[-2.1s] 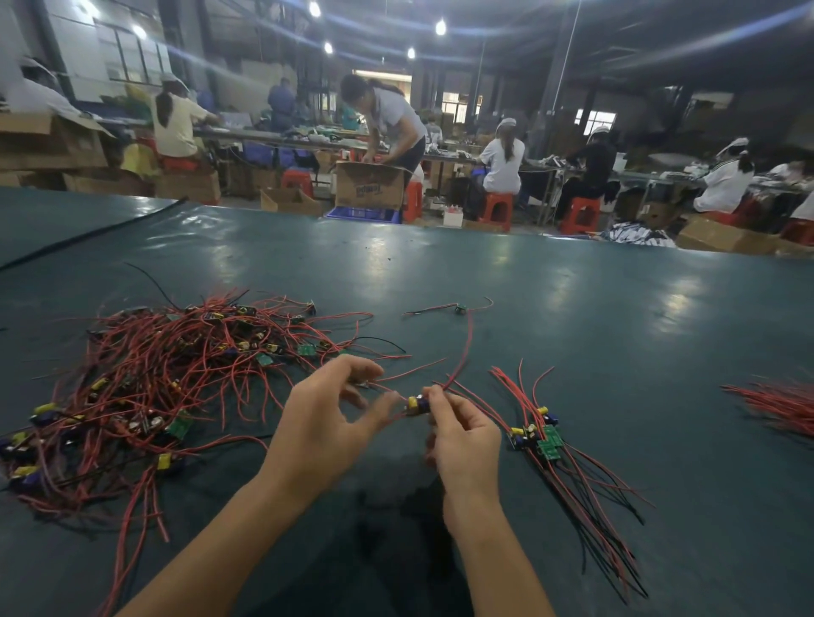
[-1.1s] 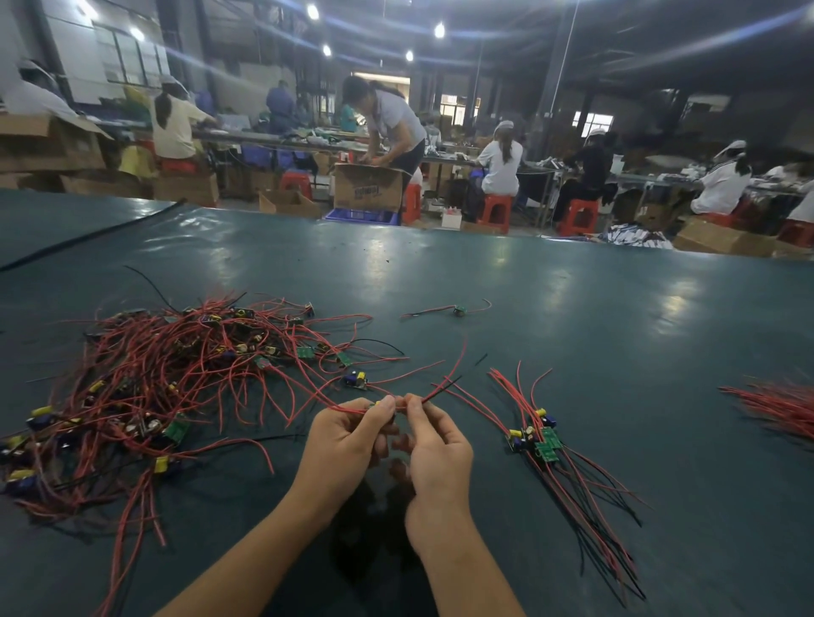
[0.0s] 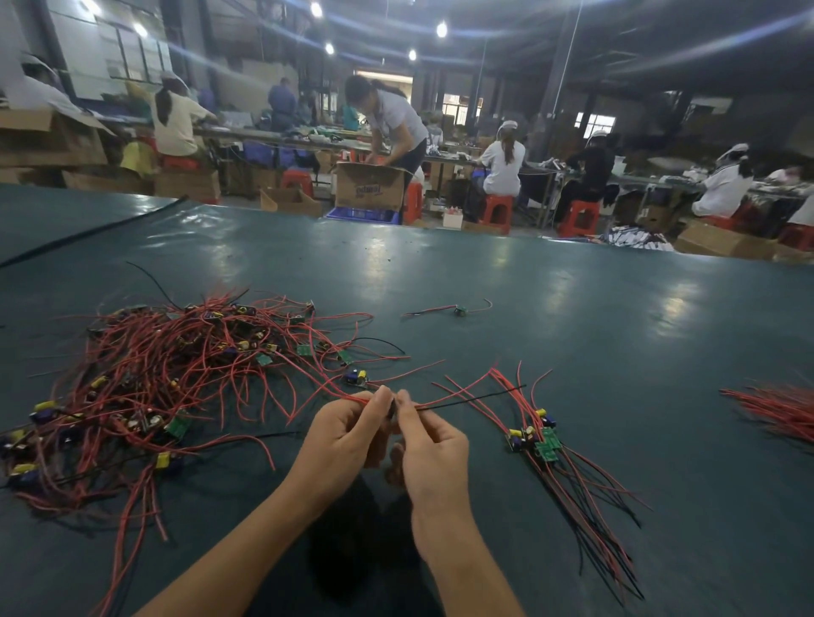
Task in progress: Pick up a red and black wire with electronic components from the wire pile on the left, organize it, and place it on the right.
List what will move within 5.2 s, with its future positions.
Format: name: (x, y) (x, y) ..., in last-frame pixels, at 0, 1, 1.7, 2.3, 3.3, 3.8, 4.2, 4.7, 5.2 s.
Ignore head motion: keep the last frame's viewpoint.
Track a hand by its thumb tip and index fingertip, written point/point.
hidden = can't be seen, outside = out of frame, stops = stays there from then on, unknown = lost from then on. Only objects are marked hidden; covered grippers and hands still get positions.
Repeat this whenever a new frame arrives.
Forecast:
red and black wire with circuit board: (392, 406) (477, 437) stops
red and black wire with circuit board: (355, 375) (349, 367) (412, 385) (408, 398) (418, 395) (432, 373) (443, 371) (395, 382) (385, 390)
red and black wire with circuit board: hidden hidden hidden hidden (290, 360) (292, 413) stops
left hand: (386, 384)/(392, 438) (336, 389)/(338, 368) (391, 438)/(385, 458) (343, 383)/(358, 375) (279, 363)/(251, 348) (415, 420)/(414, 434) (422, 412)/(434, 381) (385, 383)/(400, 372) (365, 371)/(391, 385)
right hand: (396, 388)/(373, 400) (470, 427)/(441, 428) (424, 386)/(402, 401) (425, 394)/(402, 406) (430, 392)/(415, 405) (442, 378)/(427, 379) (447, 380)/(435, 380) (402, 383)/(389, 389) (406, 380)/(381, 403)

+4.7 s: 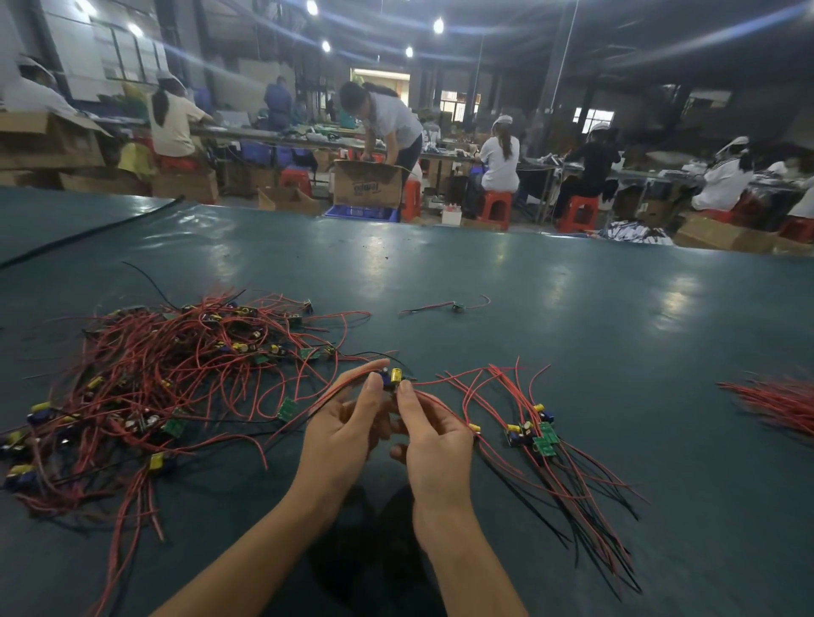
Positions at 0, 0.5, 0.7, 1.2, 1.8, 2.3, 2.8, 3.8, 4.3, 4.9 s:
red and black wire with circuit board: (389, 378) (380, 386) (381, 391) (388, 401) (377, 406) (357, 400) (354, 399) (361, 385) (324, 362) (373, 350)
left hand: (380, 379)/(395, 368) (359, 367)/(386, 381) (366, 372)/(389, 389) (388, 385)/(389, 417) (389, 380)/(390, 408) (374, 378)/(372, 411) (365, 374)/(365, 405) (383, 377)/(388, 402) (340, 359)/(340, 361) (379, 365)/(390, 341)
right hand: (397, 379)/(384, 385) (400, 376)/(376, 399) (402, 377)/(385, 390) (396, 386)/(384, 391) (385, 392)/(374, 394) (442, 378)/(430, 375) (451, 380)/(439, 371) (491, 373)/(471, 369) (455, 380)/(432, 384) (412, 373)/(400, 374)

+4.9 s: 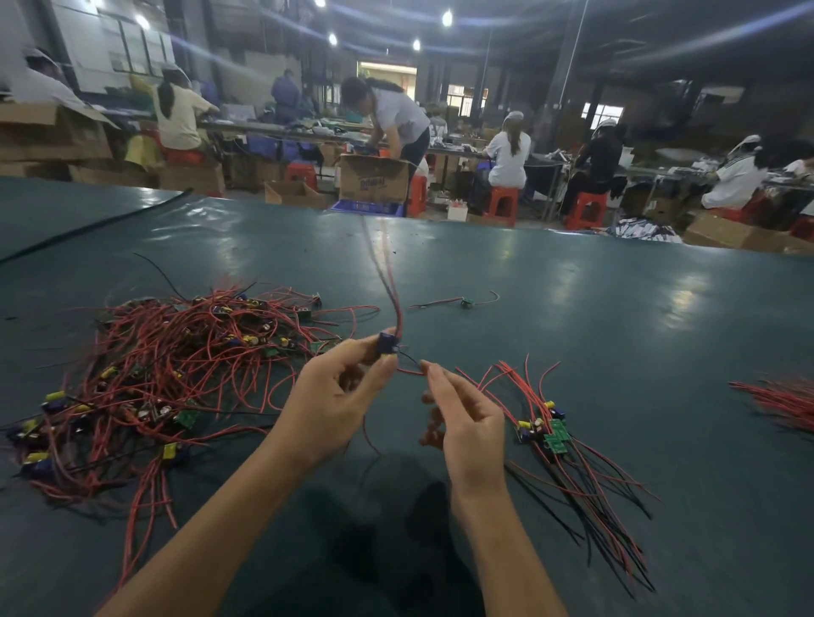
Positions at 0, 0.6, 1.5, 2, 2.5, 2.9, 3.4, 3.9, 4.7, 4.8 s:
red and black wire with circuit board: (387, 343) (435, 373) (380, 386) (372, 381) (380, 385) (375, 382) (486, 374) (530, 418) stops
red and black wire with circuit board: (299, 404) (299, 404) (299, 404) (299, 404) (299, 404) (299, 404) (299, 404) (299, 404) (320, 380) (324, 376)
left hand: (393, 359)/(404, 335) (411, 384)/(411, 341) (400, 373)/(390, 429) (395, 369)/(373, 423) (404, 381)/(384, 434) (393, 377)/(404, 425) (386, 372)/(416, 409) (384, 380)/(397, 419) (342, 366)/(348, 356) (350, 357)/(355, 346)
right hand: (425, 368)/(413, 368) (452, 364)/(440, 370) (411, 383)/(405, 390) (468, 376)/(471, 370) (497, 371)/(487, 374) (394, 380)/(379, 399) (492, 374)/(478, 377) (523, 416)/(511, 418) (474, 393)/(459, 394) (463, 387)/(442, 391)

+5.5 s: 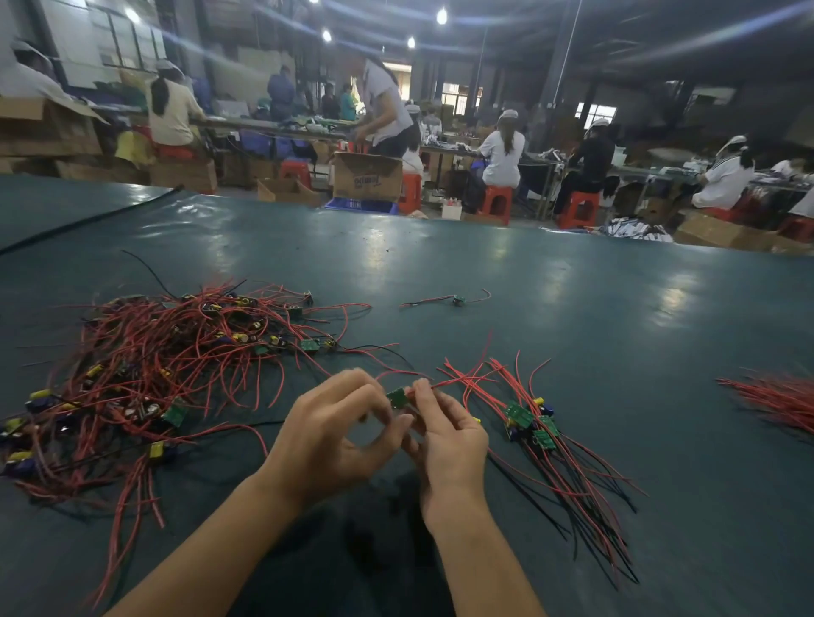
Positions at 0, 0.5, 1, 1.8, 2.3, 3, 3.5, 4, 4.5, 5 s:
red and black wire with circuit board: (398, 398) (392, 387) (379, 388) (384, 392) (380, 388) (373, 383) (367, 379) (372, 382) (370, 377) (325, 352)
left hand: (405, 408)/(385, 417) (381, 372)/(400, 418) (356, 378)/(401, 389) (399, 381)/(408, 396) (389, 372)/(394, 389) (380, 369)/(383, 383) (387, 369)/(397, 382) (396, 379)/(401, 388) (389, 370)/(386, 381) (341, 349)/(347, 359)
right hand: (412, 382)/(406, 391) (404, 376)/(391, 377) (403, 381)/(383, 388) (403, 381)/(388, 388) (461, 376)/(454, 366) (490, 376)/(473, 367) (386, 374)/(373, 386) (398, 377)/(388, 383) (470, 370)/(459, 375) (442, 376)/(442, 375)

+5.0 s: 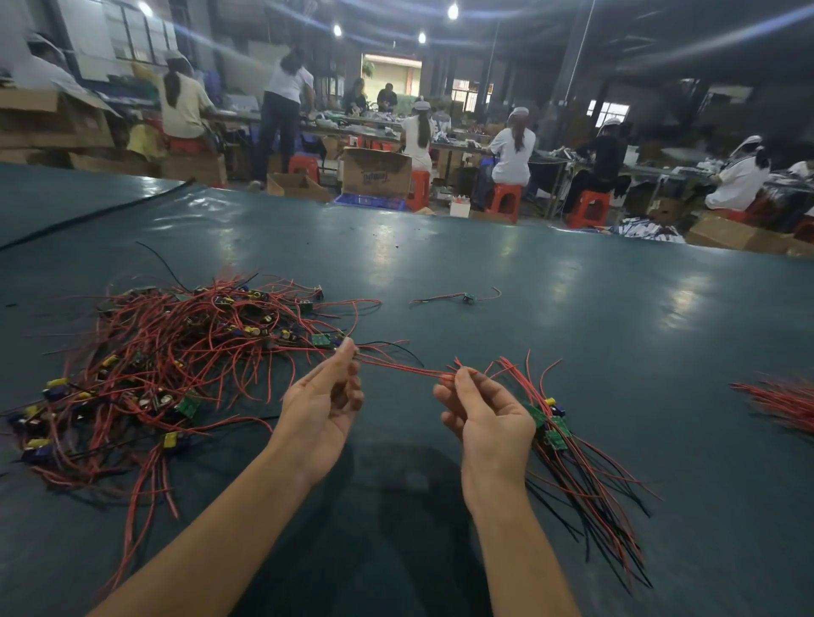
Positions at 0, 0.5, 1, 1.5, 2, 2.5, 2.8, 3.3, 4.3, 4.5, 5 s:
red and black wire with circuit board: (341, 347) (329, 332) (414, 371) (445, 387) (402, 386) (397, 383) (392, 381) (400, 386) (392, 376) (399, 385) (404, 386)
left hand: (355, 344)/(360, 355) (326, 321)/(330, 334) (427, 382)/(424, 385) (404, 376)/(394, 368) (397, 363)/(409, 390) (413, 374)/(415, 397) (401, 365)/(402, 389) (411, 373)/(415, 400) (406, 367)/(409, 391) (423, 380)/(425, 405) (416, 376)/(414, 406)
right hand: (455, 373)/(455, 373) (439, 373)/(440, 364) (427, 362)/(418, 355) (456, 378)/(456, 384) (407, 381)/(409, 389) (414, 380)/(413, 397) (456, 373)/(456, 382) (500, 379)/(491, 380) (437, 352)/(416, 373) (422, 367)/(397, 386) (501, 371)/(477, 368)

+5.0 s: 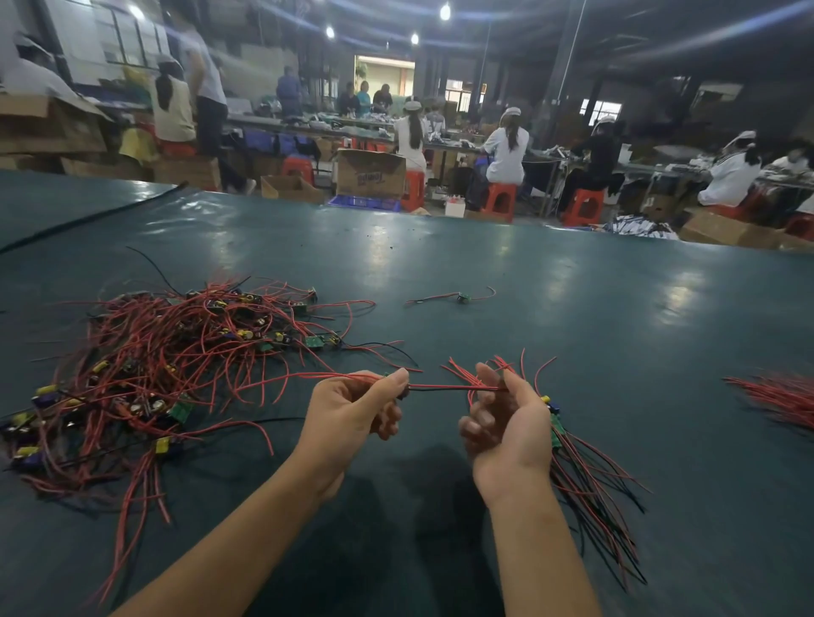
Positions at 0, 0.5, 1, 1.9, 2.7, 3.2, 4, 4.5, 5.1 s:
red and black wire with circuit board: (397, 387) (352, 360) (391, 398) (513, 406) hidden hidden (512, 429) stops
red and black wire with circuit board: hidden hidden hidden hidden hidden (275, 342) (338, 332) (415, 350) (420, 354)
left hand: (408, 377)/(407, 407) (358, 343)/(367, 369) (370, 351)/(396, 380) (336, 366)/(336, 367) (303, 370)/(293, 343) (292, 377)/(274, 363) (323, 366)/(322, 347) (377, 391)/(384, 389) (380, 367)/(374, 394)
right hand: (495, 370)/(470, 368) (436, 365)/(409, 378) (419, 368)/(367, 419) (510, 382)/(486, 390) (488, 393)/(477, 388) (471, 379)/(448, 382) (481, 368)/(438, 378) (433, 360)/(411, 367) (427, 352)/(419, 340)

